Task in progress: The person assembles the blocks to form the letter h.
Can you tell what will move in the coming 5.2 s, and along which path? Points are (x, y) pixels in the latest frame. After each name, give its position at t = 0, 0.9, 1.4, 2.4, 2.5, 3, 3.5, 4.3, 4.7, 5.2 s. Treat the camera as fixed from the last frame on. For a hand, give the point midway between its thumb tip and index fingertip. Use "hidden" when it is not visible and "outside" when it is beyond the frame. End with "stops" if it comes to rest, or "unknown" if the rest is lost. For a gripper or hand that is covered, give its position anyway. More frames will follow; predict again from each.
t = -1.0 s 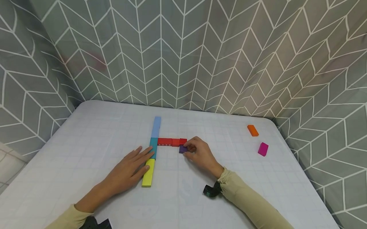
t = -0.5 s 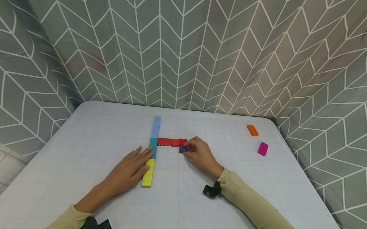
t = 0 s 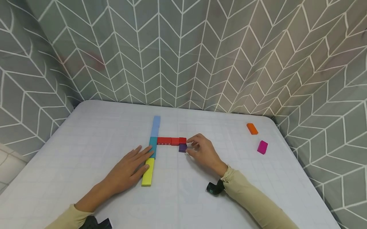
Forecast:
right hand: (186, 148) (212, 140) (227, 139) (249, 140) (250, 140) (253, 141) (257, 142) (260, 147) stops

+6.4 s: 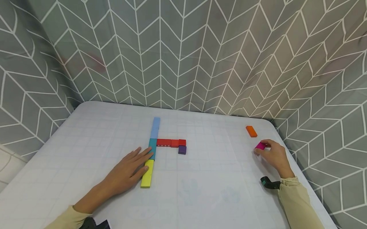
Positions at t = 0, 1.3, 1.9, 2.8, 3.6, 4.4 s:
magenta block: (260, 147) (257, 144) (254, 143) (247, 142) (242, 142) (236, 143)
right hand: (259, 148) (255, 145) (253, 143) (246, 142) (240, 143) (233, 144)

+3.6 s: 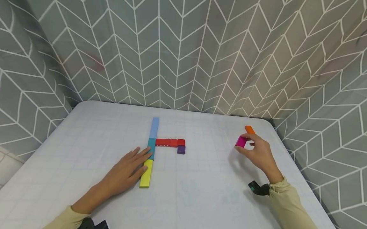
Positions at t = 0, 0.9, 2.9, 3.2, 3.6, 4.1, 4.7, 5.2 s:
magenta block: (241, 142) (234, 143) (207, 147) (205, 148) (201, 151) (196, 152) (190, 157) (185, 160)
right hand: (239, 143) (232, 144) (203, 150) (201, 151) (197, 153) (192, 155) (185, 159) (180, 163)

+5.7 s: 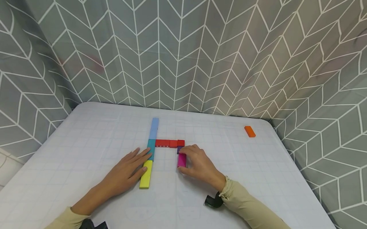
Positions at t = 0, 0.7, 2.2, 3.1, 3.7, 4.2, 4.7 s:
right hand: (177, 162) (176, 163) (176, 165) (191, 150) (205, 142) (218, 138) (228, 135)

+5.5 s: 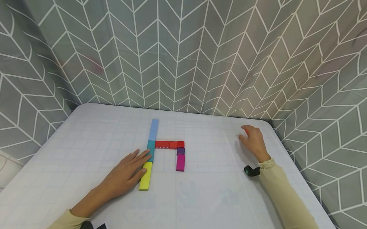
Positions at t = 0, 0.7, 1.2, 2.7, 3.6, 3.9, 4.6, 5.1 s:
orange block: (247, 131) (247, 131) (248, 134) (248, 134) (244, 132) (242, 132) (237, 132) (233, 135)
right hand: (242, 132) (247, 133) (246, 134) (247, 136) (245, 133) (241, 133) (236, 133) (233, 136)

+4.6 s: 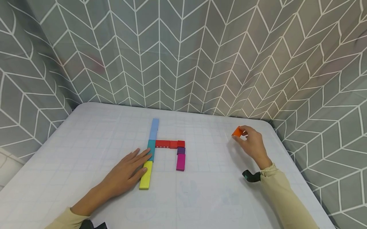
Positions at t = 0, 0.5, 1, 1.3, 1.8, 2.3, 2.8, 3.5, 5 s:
orange block: (237, 132) (234, 135) (231, 136) (230, 136) (225, 140) (219, 143) (214, 147) (206, 154) (191, 168)
right hand: (237, 133) (234, 136) (230, 137) (228, 138) (224, 141) (218, 145) (211, 150) (204, 156) (187, 173)

